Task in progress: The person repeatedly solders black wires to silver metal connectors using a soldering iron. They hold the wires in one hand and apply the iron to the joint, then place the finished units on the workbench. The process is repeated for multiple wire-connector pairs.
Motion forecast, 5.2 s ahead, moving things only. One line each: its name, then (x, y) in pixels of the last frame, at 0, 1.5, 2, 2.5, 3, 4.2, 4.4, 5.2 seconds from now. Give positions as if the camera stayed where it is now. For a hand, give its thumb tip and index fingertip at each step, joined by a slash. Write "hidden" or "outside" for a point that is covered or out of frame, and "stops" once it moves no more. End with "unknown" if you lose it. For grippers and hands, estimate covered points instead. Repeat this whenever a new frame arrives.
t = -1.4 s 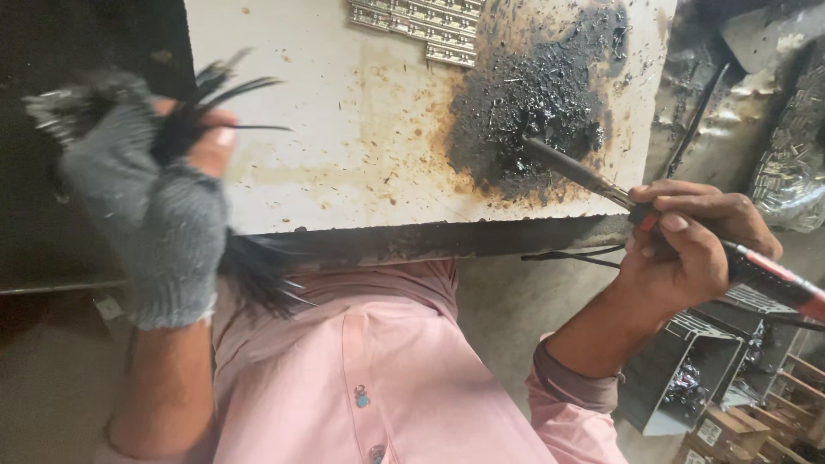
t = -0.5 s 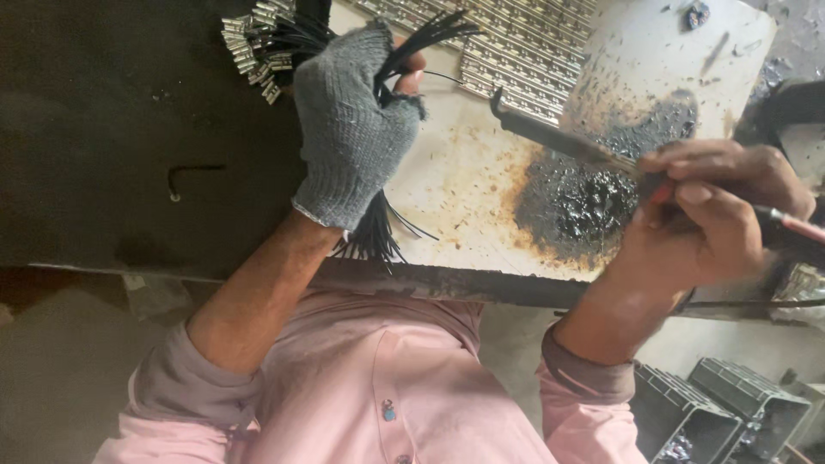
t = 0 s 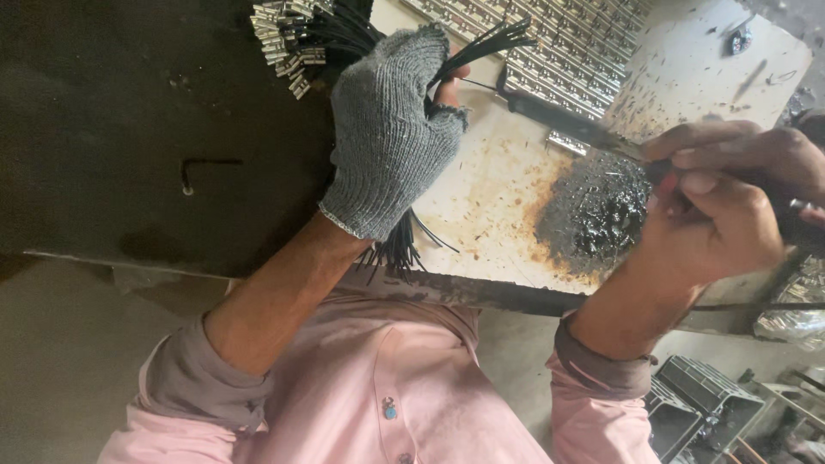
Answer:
soldering iron with black and red handle: (670, 173) (708, 309) (704, 303) (701, 293) (702, 182) (801, 266) (738, 244) (713, 196)
bundle of black wires with silver connectors: (393, 103) (159, 203) (358, 186) (372, 152) (402, 90) (402, 83) (393, 103) (382, 114)
left hand: (454, 84)/(453, 74) (146, 87)/(169, 80) (427, 166)/(418, 166) (445, 128)/(443, 125) (470, 51)/(462, 46) (456, 46)/(443, 62) (448, 69)/(445, 64) (446, 78)/(434, 75)
right hand: (701, 150)/(691, 173) (738, 313)/(717, 321) (739, 307)/(721, 309) (734, 293)/(719, 300) (752, 184)/(731, 208) outside (785, 258)/(765, 257) (765, 196)/(741, 191)

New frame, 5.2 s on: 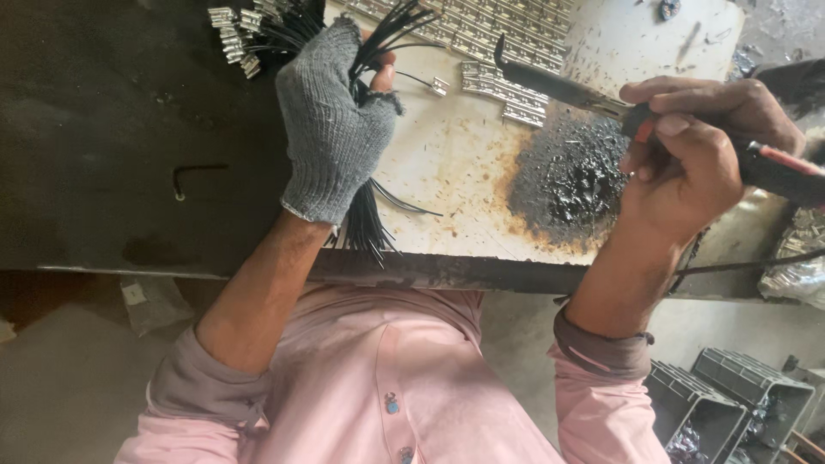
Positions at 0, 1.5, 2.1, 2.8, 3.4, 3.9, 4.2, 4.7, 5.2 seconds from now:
soldering iron with black and red handle: (651, 125) (679, 272) (681, 279) (665, 256) (625, 118) (616, 113) (734, 166) (697, 284) (697, 275)
bundle of black wires with silver connectors: (342, 97) (353, 167) (353, 167) (359, 114) (371, 92) (369, 95) (367, 99) (368, 118) (369, 121)
left hand: (394, 56)/(383, 56) (400, 129)/(405, 129) (397, 130)/(405, 122) (419, 68)/(420, 75) (426, 71)/(417, 67) (425, 74)/(420, 67) (419, 76)/(412, 70) (408, 96)/(415, 92) (417, 97)/(416, 98)
right hand: (695, 114)/(675, 116) (706, 269)/(693, 283) (712, 275)/(697, 283) (704, 261)/(688, 272) (657, 105)/(648, 126) (639, 81)/(627, 91) (775, 167)/(746, 164) (726, 283)/(708, 288) (723, 262)/(707, 274)

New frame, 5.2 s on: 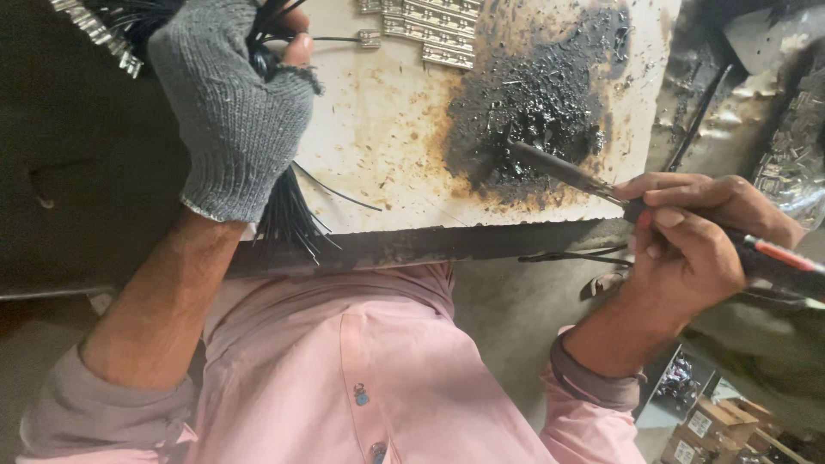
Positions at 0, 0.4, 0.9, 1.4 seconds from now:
soldering iron with black and red handle: (655, 215) (664, 198) (577, 80) (560, 50)
bundle of black wires with silver connectors: (242, 75) (244, 73) (247, 54) (243, 51)
left hand: (299, 37)/(296, 37) (304, 23)/(288, 21) (312, 11)/outside (301, 18)/(288, 4)
right hand: (683, 197)/(666, 214) (716, 196)/(689, 208) (634, 71)/(618, 96) (595, 34)/(587, 43)

